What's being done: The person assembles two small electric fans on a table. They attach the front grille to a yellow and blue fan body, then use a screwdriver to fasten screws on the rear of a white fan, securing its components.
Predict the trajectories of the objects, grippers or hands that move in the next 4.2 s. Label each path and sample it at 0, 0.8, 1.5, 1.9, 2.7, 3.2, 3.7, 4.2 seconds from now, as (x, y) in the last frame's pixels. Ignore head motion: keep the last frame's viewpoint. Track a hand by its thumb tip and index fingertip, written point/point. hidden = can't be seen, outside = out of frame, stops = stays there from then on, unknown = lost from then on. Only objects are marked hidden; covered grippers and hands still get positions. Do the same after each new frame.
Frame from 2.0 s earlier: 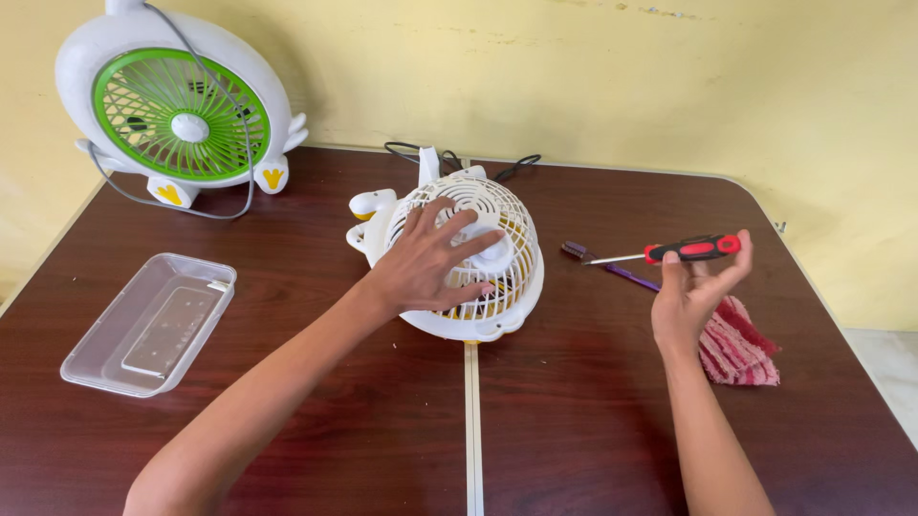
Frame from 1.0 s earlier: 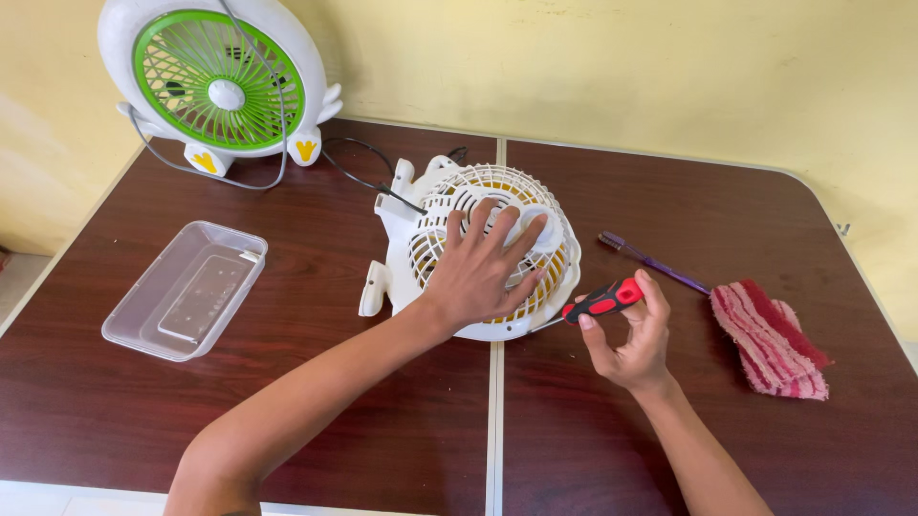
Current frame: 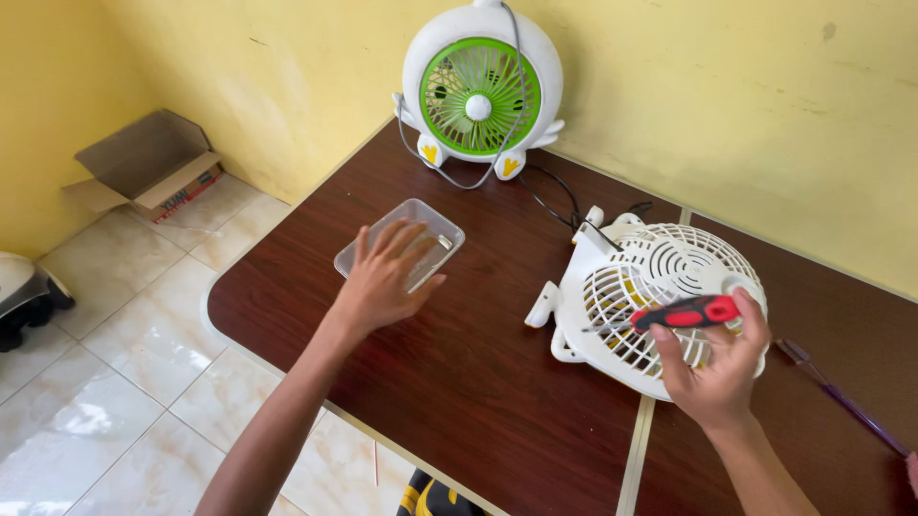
white fan with yellow blades: (660, 305) (660, 305) (660, 305) (660, 305) (689, 308) (702, 307) stops
red and black screwdriver: (666, 317) (460, 208) (565, 224) (763, 342) (905, 431) (882, 429) (866, 428) (870, 432)
small metal screw: hidden hidden (500, 274) (655, 369) (758, 407) (752, 394) stops
left hand: (443, 280)/(434, 235) (402, 305)/(394, 277) (406, 316)/(400, 270) (512, 333)/(529, 278) (744, 360)/(781, 313) (751, 365)/(790, 320) stops
right hand: (659, 329)/(732, 290) (455, 225)/(466, 171) (561, 232)/(620, 170) (751, 350)/(870, 300) (903, 439)/outside (873, 438)/outside (854, 435)/outside (858, 440)/outside

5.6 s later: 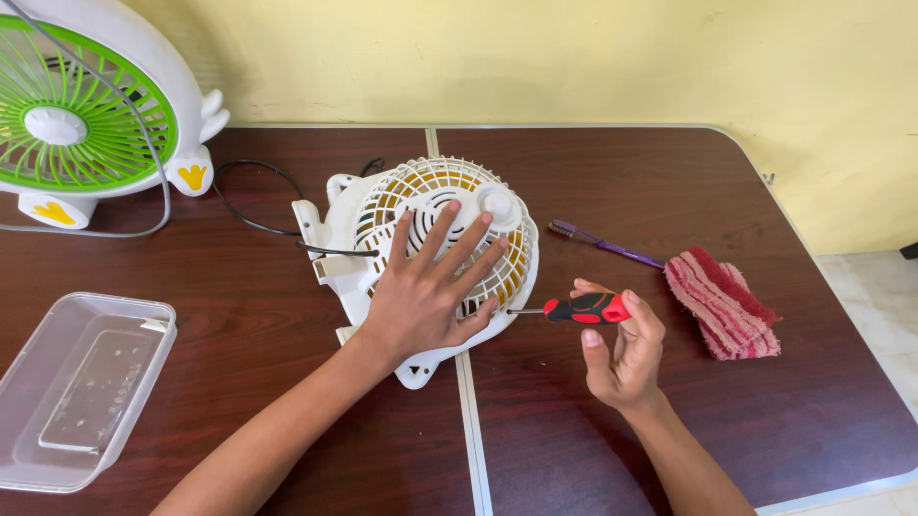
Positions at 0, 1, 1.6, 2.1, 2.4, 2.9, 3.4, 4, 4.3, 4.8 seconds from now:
red and black screwdriver: (574, 310) (563, 314) (545, 294) (544, 291) (551, 281) (560, 274) (554, 281) (553, 280) (551, 282) (552, 287)
right hand: (586, 327)/(628, 295) (585, 328)/(608, 301) (566, 286)/(563, 268) (567, 291)/(564, 267) (570, 277)/(564, 251) (589, 269)/(569, 243) (579, 273)/(563, 245) (573, 275)/(560, 242) (583, 278)/(564, 248) (570, 279)/(555, 248)

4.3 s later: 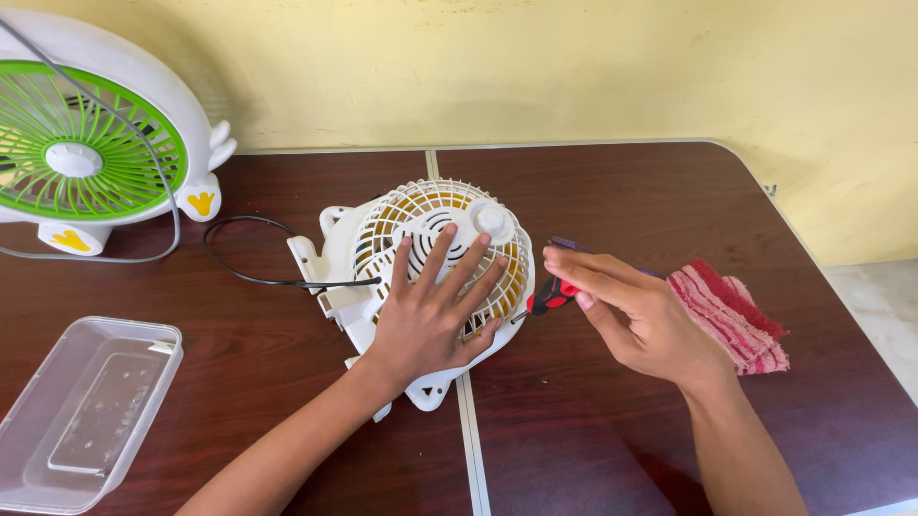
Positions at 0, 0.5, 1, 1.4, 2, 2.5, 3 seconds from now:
red and black screwdriver: (545, 298) (546, 303) (544, 293) (545, 295) (541, 298) (544, 298) (584, 276)
right hand: (576, 293)/(555, 264) (565, 294)/(548, 265) (571, 292)/(552, 262) (559, 298)/(543, 268) (579, 297)/(546, 268) (571, 299)/(549, 273) (610, 260)/(617, 236)

